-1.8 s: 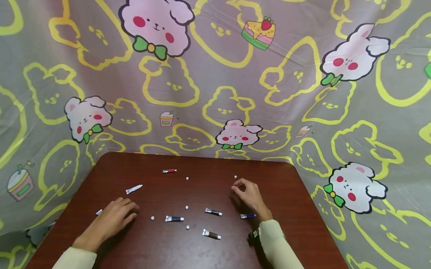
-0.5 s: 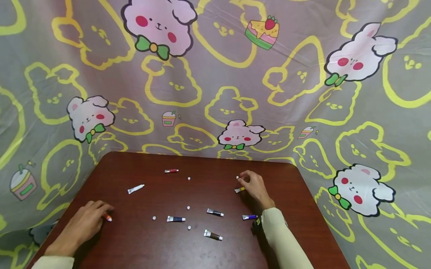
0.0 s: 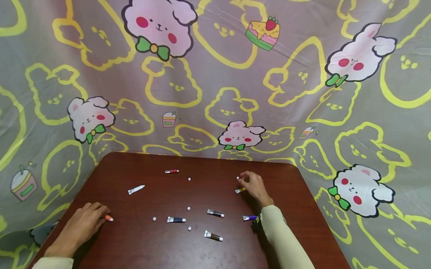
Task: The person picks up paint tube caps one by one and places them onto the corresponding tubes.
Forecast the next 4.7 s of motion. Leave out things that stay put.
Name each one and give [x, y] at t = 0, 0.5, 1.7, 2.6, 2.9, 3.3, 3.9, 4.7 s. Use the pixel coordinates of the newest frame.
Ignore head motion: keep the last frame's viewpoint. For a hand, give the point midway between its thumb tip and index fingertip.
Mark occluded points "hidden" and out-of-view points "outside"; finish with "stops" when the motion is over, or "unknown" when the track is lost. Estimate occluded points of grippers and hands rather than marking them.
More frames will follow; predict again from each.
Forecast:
orange paint tube: [108, 217] [109, 217] [114, 213] [140, 206] [148, 204] [160, 203] [169, 203] [178, 202]
small white tube cap: [238, 178] hidden hidden [233, 185] [232, 187] [230, 188] [226, 191] [222, 197]
left hand: [106, 219] [106, 220] [111, 216] [136, 208] [145, 207] [155, 205] [165, 205] [175, 203]
right hand: [240, 179] [237, 177] [238, 180] [232, 186] [231, 188] [228, 190] [223, 193] [221, 199]

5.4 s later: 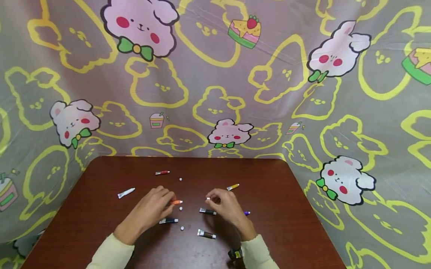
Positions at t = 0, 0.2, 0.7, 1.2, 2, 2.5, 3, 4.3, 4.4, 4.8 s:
orange paint tube: [176, 203] [178, 202] [181, 203] [184, 204] [188, 205] [188, 206] [189, 208] [190, 204] stops
small white tube cap: [208, 199] [207, 200] [204, 202] [200, 204] [195, 205] [194, 205] hidden [196, 203] stops
left hand: [173, 204] [175, 204] [178, 204] [180, 206] [185, 207] [185, 207] [186, 209] [187, 206] stops
right hand: [206, 201] [205, 202] [201, 204] [198, 206] [193, 209] [192, 208] [192, 209] [194, 206] stops

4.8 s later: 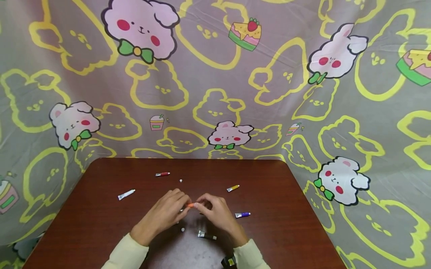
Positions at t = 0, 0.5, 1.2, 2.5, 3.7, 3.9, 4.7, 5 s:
orange paint tube: [191, 205] [191, 205] [191, 204] [185, 204] [170, 197] [168, 198] [167, 200] [166, 202]
small white tube cap: [197, 205] [197, 205] [197, 204] [190, 203] [175, 196] [173, 196] [172, 199] [172, 201]
left hand: [188, 207] [188, 207] [188, 206] [183, 205] [168, 198] [167, 198] [166, 201] [165, 202]
right hand: [194, 206] [195, 206] [195, 206] [191, 208] [184, 225] [183, 226] [181, 231] [181, 233]

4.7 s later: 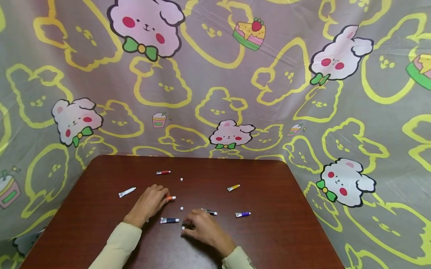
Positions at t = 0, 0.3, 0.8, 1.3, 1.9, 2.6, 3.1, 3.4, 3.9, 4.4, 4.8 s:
white paint tube: [127, 192] [127, 192] [127, 192] [127, 192] [127, 192] [127, 192] [134, 189] [132, 189] [133, 190] [142, 191] [149, 192]
small white tube cap: [183, 228] [183, 228] [183, 228] [186, 225] [190, 220] [194, 217] [196, 215] [196, 214] [197, 213] [199, 210] [201, 208]
left hand: [167, 199] [166, 200] [166, 201] [166, 202] [169, 199] [151, 194] [136, 191] [130, 192] [130, 192] [139, 194] [146, 194]
right hand: [182, 229] [182, 231] [182, 231] [186, 227] [191, 223] [195, 221] [197, 218] [197, 217] [196, 216] [197, 212] [200, 210]

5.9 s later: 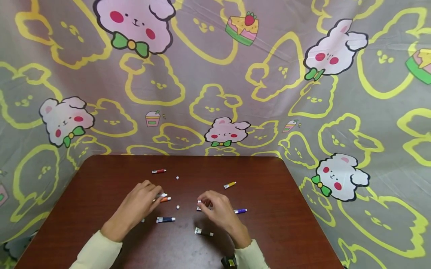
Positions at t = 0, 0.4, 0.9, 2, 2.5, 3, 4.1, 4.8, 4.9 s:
white paint tube: [163, 195] [169, 198] [175, 202] [184, 207] [188, 208] stops
small white tube cap: [199, 201] [199, 202] [197, 203] [193, 206] [192, 207] hidden hidden [193, 207] [194, 207]
left hand: [161, 197] [167, 200] [173, 203] [182, 207] [184, 209] [185, 209] stops
right hand: [198, 204] [197, 204] [195, 204] [192, 208] stops

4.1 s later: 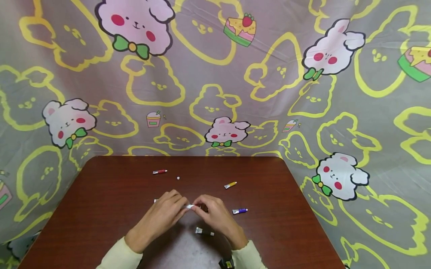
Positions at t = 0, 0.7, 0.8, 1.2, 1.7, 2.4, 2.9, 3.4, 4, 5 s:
white paint tube: [189, 207] [190, 207] [190, 207] [190, 207] [190, 207] [190, 208] [188, 212] [184, 224] [179, 235] [180, 236]
small white tube cap: hidden [194, 206] [194, 207] [195, 206] hidden hidden [193, 212] [188, 224] [183, 234] [183, 235]
left hand: [188, 208] [187, 207] [188, 207] [189, 207] [190, 208] [191, 210] [188, 213] [182, 225] [176, 237] [180, 232]

